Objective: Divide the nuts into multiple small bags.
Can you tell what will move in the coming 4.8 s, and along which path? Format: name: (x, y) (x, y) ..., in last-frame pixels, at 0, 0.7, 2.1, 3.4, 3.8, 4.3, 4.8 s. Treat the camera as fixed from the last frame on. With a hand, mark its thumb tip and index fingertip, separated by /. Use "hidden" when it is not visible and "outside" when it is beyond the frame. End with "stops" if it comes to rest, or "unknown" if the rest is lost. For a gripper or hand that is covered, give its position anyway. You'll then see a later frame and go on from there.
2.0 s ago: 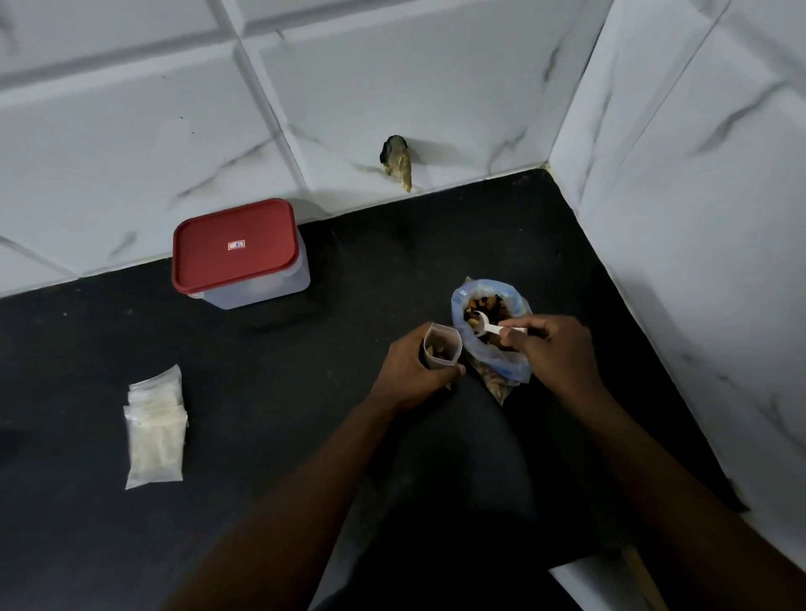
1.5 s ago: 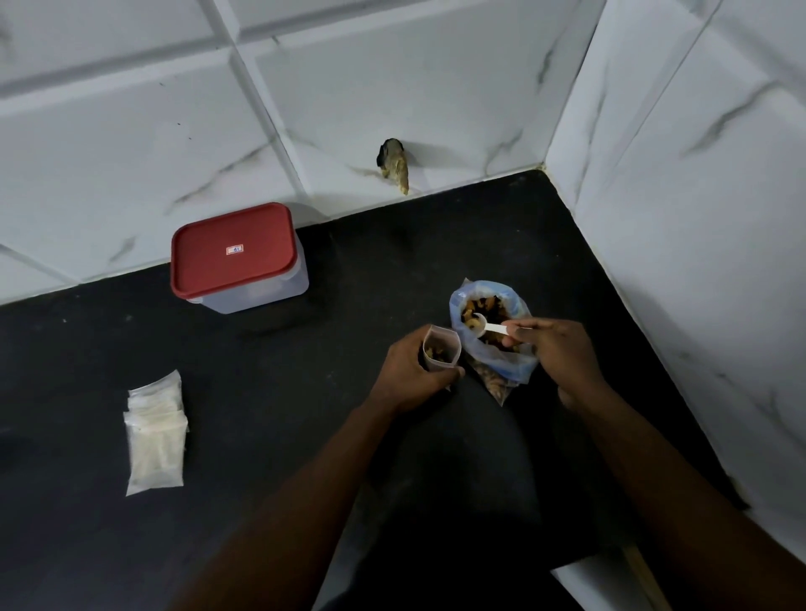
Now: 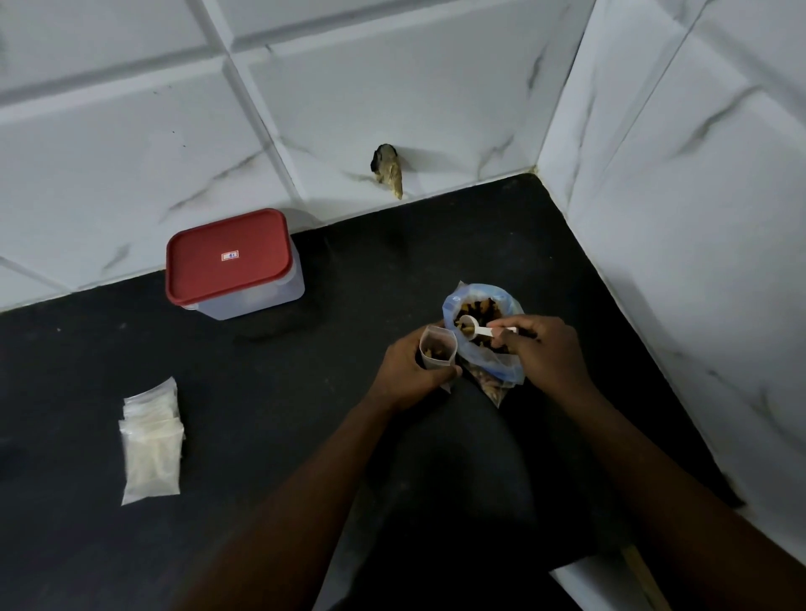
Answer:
small clear zip bag: (438, 349) (435, 350) (435, 350) (364, 391) (306, 410) (255, 409) (256, 384)
left hand: (453, 369)/(452, 335) (452, 371)/(446, 326) (453, 369)/(448, 341) (333, 375)/(355, 372) (269, 396)/(294, 396) (206, 400)/(224, 403) (213, 367)/(223, 374)
right hand: (499, 334)/(490, 326) (511, 327)/(503, 321) (509, 339)/(507, 328) (380, 374)/(373, 373) (315, 392)/(309, 395) (257, 389)/(253, 392) (256, 363)/(258, 361)

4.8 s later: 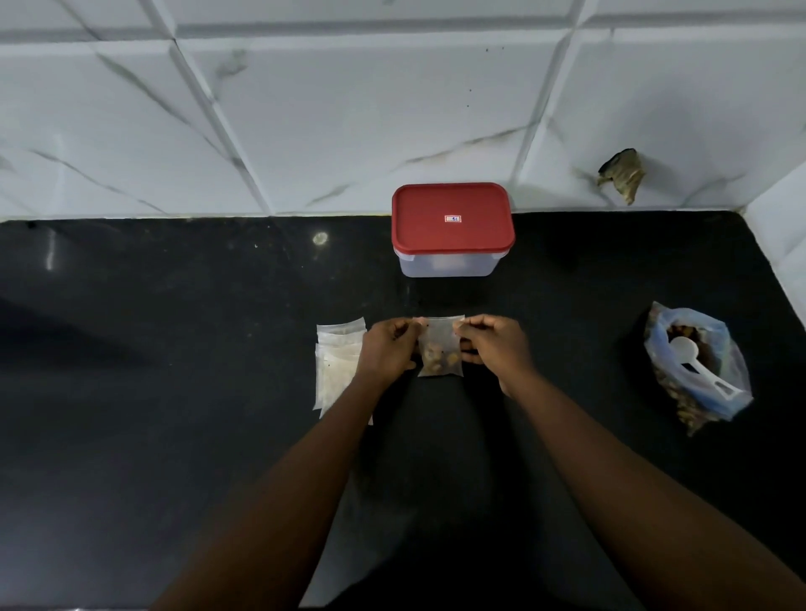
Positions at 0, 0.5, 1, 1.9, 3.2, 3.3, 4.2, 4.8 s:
small clear zip bag: (338, 377) (338, 377) (363, 381) (445, 362) (611, 380) (613, 382) (649, 383) (649, 368)
left hand: (418, 319)/(428, 328) (402, 328)/(405, 321) (351, 376)/(330, 356) (491, 371)/(452, 318) (663, 413)/(635, 365) (657, 412)/(638, 372) (701, 414)/(680, 363) (706, 392)/(681, 354)
right hand: (457, 326)/(456, 325) (457, 322)/(453, 317) (365, 377)/(375, 371) (465, 384)/(459, 371) (647, 388)/(631, 377) (645, 391)/(632, 376) (684, 389)/(688, 390) (700, 379)/(709, 361)

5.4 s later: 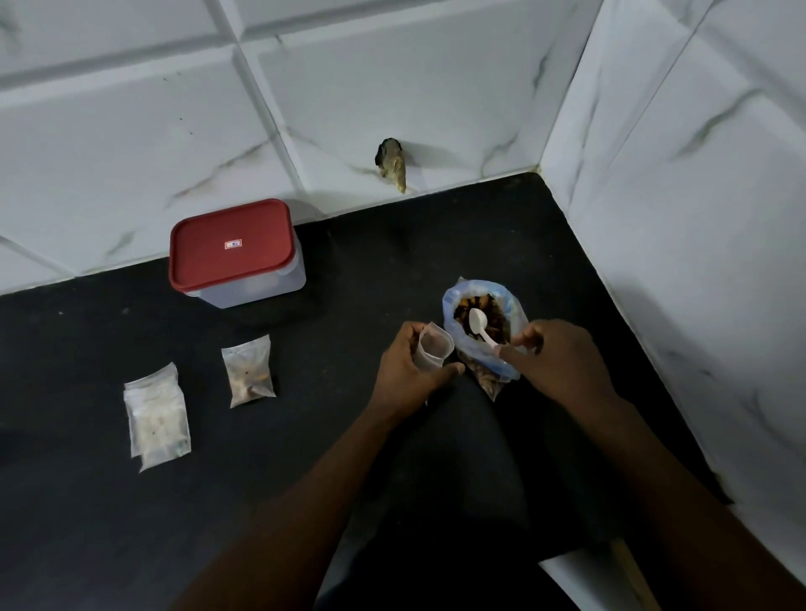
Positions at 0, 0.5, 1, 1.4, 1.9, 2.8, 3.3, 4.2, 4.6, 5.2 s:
white plastic measuring spoon: (485, 334) (511, 317) (505, 333) (500, 340) (485, 334) (502, 319) (463, 339) (511, 325) (487, 333) (488, 332)
small clear zip bag: (433, 348) (443, 360) (448, 366) (448, 367) (444, 367) (431, 347) (432, 344) (431, 347) (434, 349) (438, 347)
left hand: (459, 366)/(437, 331) (464, 379)/(449, 349) (466, 388)/(452, 352) (468, 388)/(451, 350) (463, 390)/(454, 354) (456, 369)/(438, 329) (463, 360)/(450, 324) (458, 367)/(437, 335) stops
right hand: (496, 352)/(514, 345) (535, 316)/(532, 312) (527, 332)/(521, 325) (524, 337)/(518, 329) (515, 343)/(511, 337) (536, 335)/(529, 330) (499, 355)/(493, 339) (533, 332)/(534, 320) (505, 341)/(501, 330) (505, 336)/(502, 323)

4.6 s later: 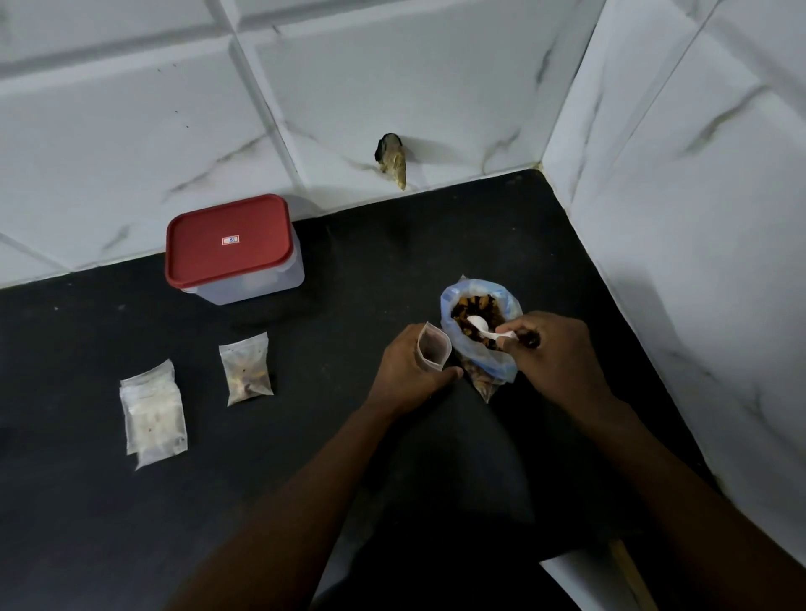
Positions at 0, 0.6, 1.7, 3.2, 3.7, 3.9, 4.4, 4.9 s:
white plastic measuring spoon: (487, 333) (488, 331) (479, 325) (478, 314) (455, 345) (453, 343) (463, 338) (504, 312)
right hand: (505, 340)/(501, 329) (505, 336)/(502, 322) (503, 332)/(500, 325) (511, 330)/(504, 317) (483, 361)/(478, 344) (489, 357)/(480, 344) (494, 358)/(494, 343) (533, 329)/(533, 317)

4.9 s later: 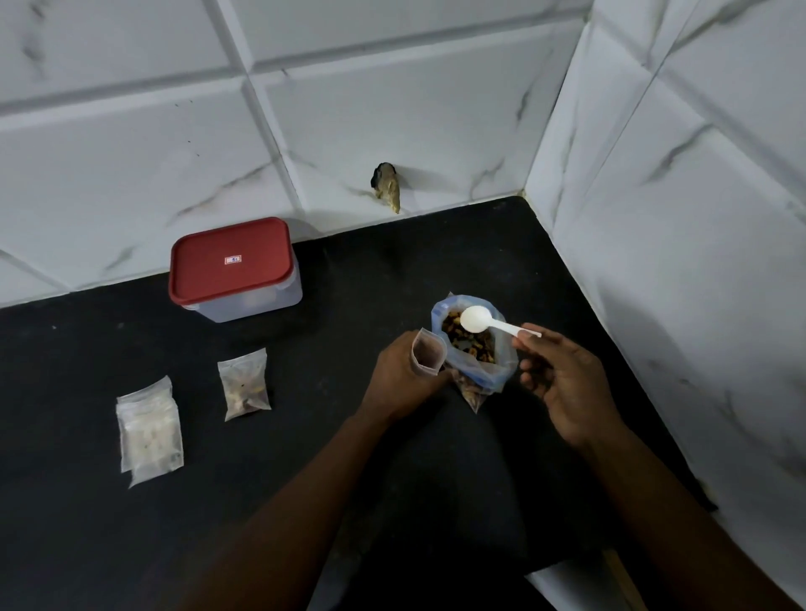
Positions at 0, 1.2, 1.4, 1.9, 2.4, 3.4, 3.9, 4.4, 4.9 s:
white plastic measuring spoon: (494, 324) (473, 340) (483, 335) (477, 349) (480, 344) (471, 347) (477, 341) (478, 332) (456, 332)
right hand: (520, 339)/(520, 328) (486, 355)/(486, 346) (506, 348)/(502, 339) (501, 355)/(495, 350) (497, 354)/(491, 342) (484, 355)/(479, 345) (499, 353)/(494, 347) (503, 345)/(496, 340) (487, 338)/(478, 333)

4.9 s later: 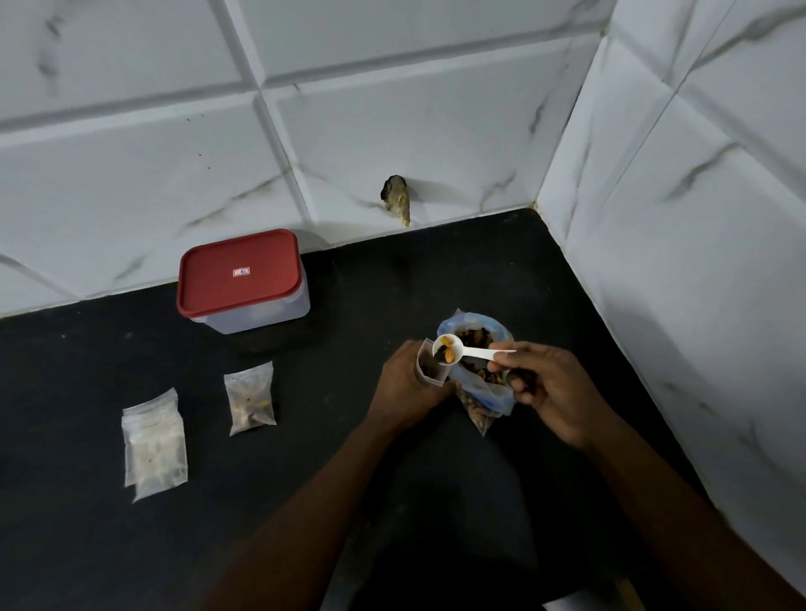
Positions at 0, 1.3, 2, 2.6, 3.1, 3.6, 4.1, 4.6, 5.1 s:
white plastic measuring spoon: (466, 352) (500, 363) (477, 365) (479, 365) (476, 357) (439, 387) (490, 363) (476, 377) (476, 377)
small clear zip bag: (431, 365) (428, 373) (433, 391) (435, 395) (422, 378) (424, 386) (421, 381) (404, 387) (318, 437)
left hand: (457, 381)/(446, 353) (465, 399)/(439, 367) (456, 420)/(441, 386) (454, 425)/(444, 386) (447, 401)/(429, 369) (454, 402)/(435, 377) (454, 408)/(432, 379) (444, 423)/(408, 375) (308, 418)/(324, 416)
right hand: (498, 358)/(489, 352) (515, 374)/(516, 364) (497, 372)/(489, 363) (502, 374)/(495, 369) (508, 374)/(497, 367) (468, 403)/(462, 391) (508, 380)/(508, 365) (426, 406)/(435, 380) (340, 415)/(335, 414)

